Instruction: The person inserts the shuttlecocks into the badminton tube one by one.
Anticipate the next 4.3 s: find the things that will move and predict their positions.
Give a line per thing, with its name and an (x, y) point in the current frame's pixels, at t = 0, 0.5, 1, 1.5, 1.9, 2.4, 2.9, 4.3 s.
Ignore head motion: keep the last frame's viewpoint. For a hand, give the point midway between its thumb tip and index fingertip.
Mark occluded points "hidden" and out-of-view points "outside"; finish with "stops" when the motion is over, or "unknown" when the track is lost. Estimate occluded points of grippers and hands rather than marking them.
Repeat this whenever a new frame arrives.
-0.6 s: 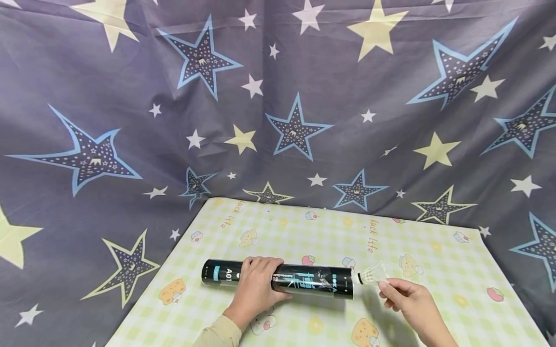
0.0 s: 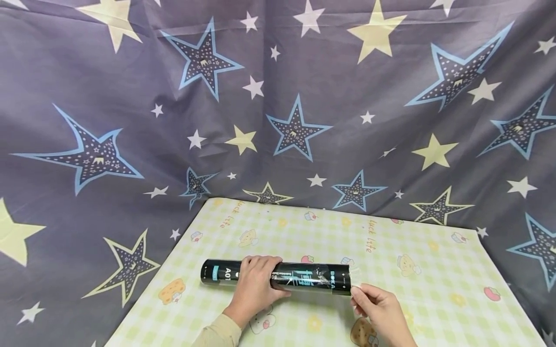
black badminton tube: (276, 276) (277, 277) (276, 278) (277, 279) (277, 279) (282, 278) (289, 270) (296, 261)
left hand: (279, 276) (281, 277) (281, 278) (281, 280) (281, 280) (286, 279) (293, 271) (261, 258)
right hand: (343, 290) (334, 289) (332, 292) (330, 295) (330, 295) (335, 292) (343, 281) (394, 282)

